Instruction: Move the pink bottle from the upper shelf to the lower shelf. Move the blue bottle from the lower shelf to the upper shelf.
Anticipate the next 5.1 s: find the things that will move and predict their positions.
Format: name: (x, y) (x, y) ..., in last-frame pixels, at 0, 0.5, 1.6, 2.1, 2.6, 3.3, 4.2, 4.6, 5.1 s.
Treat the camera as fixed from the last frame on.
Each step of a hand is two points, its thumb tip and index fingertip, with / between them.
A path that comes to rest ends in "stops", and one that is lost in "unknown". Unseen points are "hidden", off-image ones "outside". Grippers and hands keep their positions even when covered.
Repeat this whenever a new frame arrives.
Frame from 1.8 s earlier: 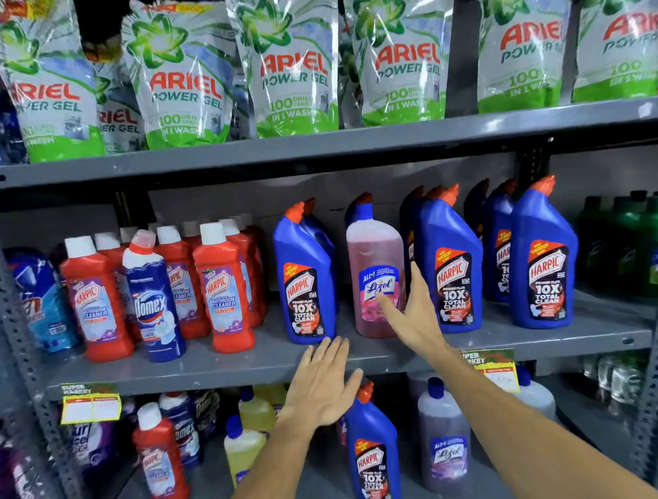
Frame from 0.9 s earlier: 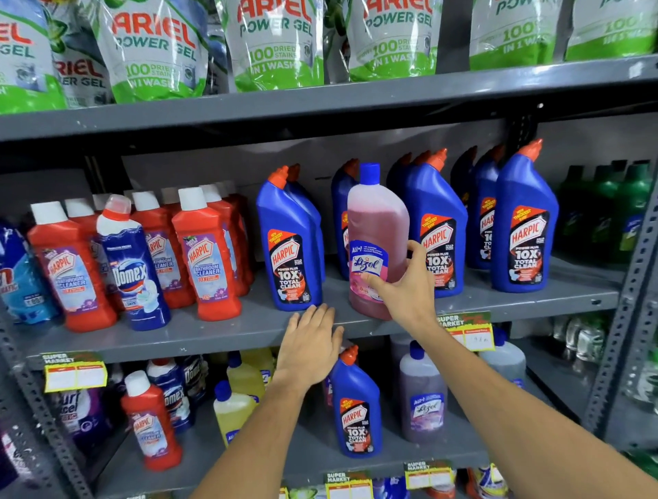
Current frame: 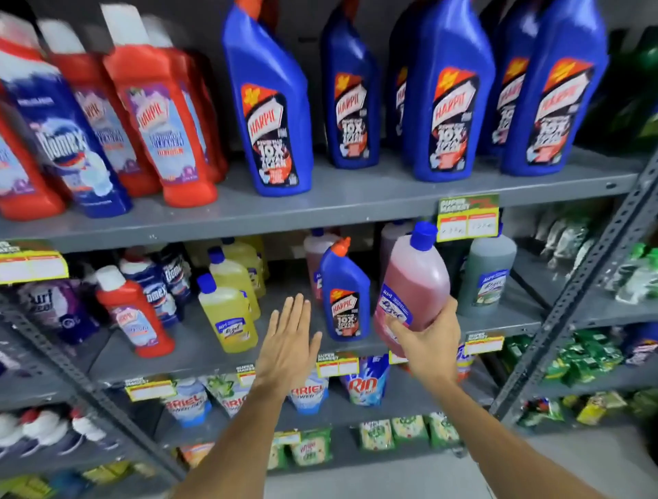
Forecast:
pink Lizol bottle: (413, 290) (378, 292) (370, 276) (364, 273) stops
blue Harpic bottle: (344, 293) (344, 293) (344, 293) (331, 282) (328, 286) (338, 302) (364, 103) (361, 103) (358, 101)
left hand: (318, 331)/(303, 303) (314, 343)/(303, 319) (313, 347)/(302, 327) (310, 351)/(298, 330) (310, 351)/(298, 328) (304, 336)/(288, 315) (290, 207)/(271, 192) stops
right hand: (387, 318)/(426, 296) (365, 317)/(395, 305) (363, 320)/(387, 308) (330, 301)/(352, 277) (314, 286)/(332, 256) (330, 306)/(347, 282) (339, 62)/(370, 7) (341, 163)/(400, 91) (350, 186)/(394, 114)

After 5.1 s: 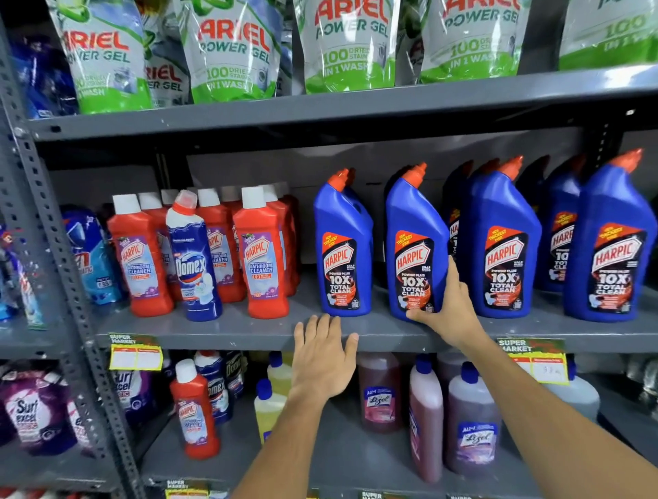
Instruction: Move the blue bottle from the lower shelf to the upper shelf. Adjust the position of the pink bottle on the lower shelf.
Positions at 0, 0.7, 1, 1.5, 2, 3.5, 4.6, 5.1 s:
pink Lizol bottle: (426, 419) (426, 419) (426, 419) (426, 419) (426, 419) (391, 414) (387, 409) (386, 408)
left hand: (352, 333)/(335, 314) (351, 332)/(334, 313) (350, 332)/(334, 314) (351, 333)/(335, 314) (357, 366)/(341, 327) (342, 482)/(332, 452) stops
right hand: (406, 316)/(448, 257) (409, 310)/(442, 264) (408, 311)/(443, 266) (407, 310)/(442, 270) (419, 331)/(443, 303) (387, 453)/(398, 422) (387, 464)/(398, 433) (389, 463)/(399, 431)

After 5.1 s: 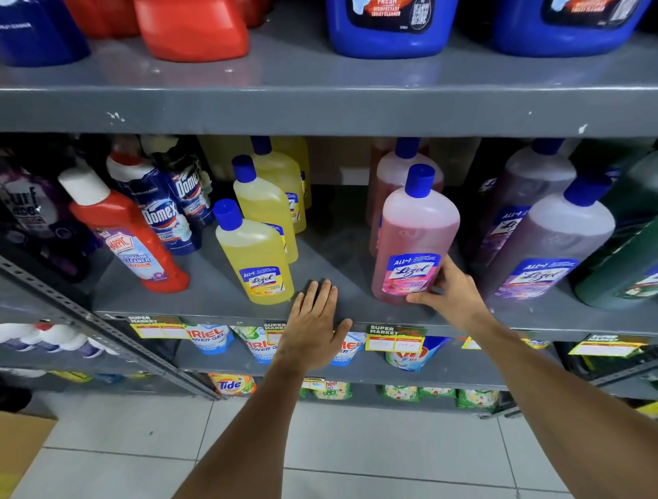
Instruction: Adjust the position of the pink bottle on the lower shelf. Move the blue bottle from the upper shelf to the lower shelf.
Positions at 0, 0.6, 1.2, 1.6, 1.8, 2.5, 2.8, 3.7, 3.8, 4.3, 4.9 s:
dark blue Domex bottle: (36, 26) (36, 26) (36, 26) (36, 26) outside outside outside (180, 257) (194, 253) (200, 226) (179, 220)
left hand: (347, 318)/(333, 282) (350, 317)/(328, 281) (59, 148)/outside outside outside outside outside (129, 318)/(107, 284) (137, 314)/(118, 281) (143, 313)/(132, 284) (138, 314)/(134, 283)
right hand: (408, 299)/(422, 263) (416, 307)/(437, 283) (235, 86)/(270, 22) outside outside outside outside (132, 307)/(147, 258) (154, 297)/(177, 255) (182, 255)/(214, 221) (190, 256)/(224, 251)

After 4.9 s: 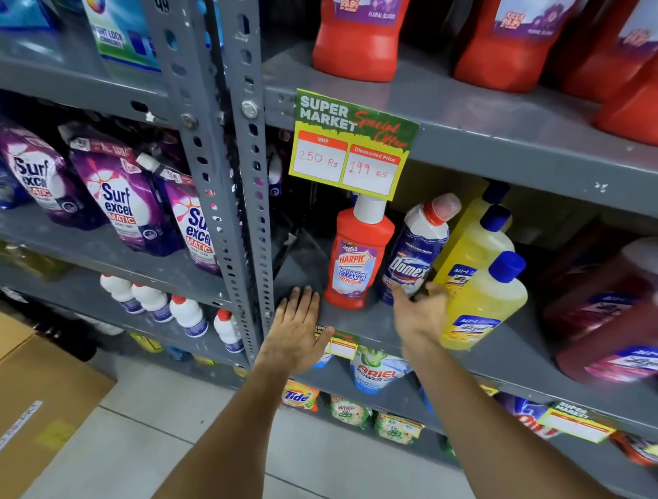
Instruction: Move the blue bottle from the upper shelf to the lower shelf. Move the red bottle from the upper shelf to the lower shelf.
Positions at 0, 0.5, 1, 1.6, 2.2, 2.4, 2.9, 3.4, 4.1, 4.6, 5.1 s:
dark blue Domex bottle: (416, 252) (442, 261) (442, 261) (442, 261) (442, 261) (442, 261) (442, 261) (442, 261) (442, 261) (442, 261) (416, 251)
red Harpic bottle: (357, 255) (357, 255) (390, 275) outside outside outside outside outside outside (510, 81) (510, 81)
left hand: (331, 326)/(313, 290) (328, 326)/(313, 290) (329, 321)/(309, 283) (420, 133)/(359, 60) (421, 122)/(368, 79) (418, 125)/(366, 84) (422, 123)/(367, 83) (419, 123)/(367, 85) (406, 146)/(364, 65) (346, 308)/(323, 255) (330, 326)/(306, 293)
right hand: (395, 284)/(422, 285) (348, 264)/(372, 241) (390, 299)/(412, 271) unknown

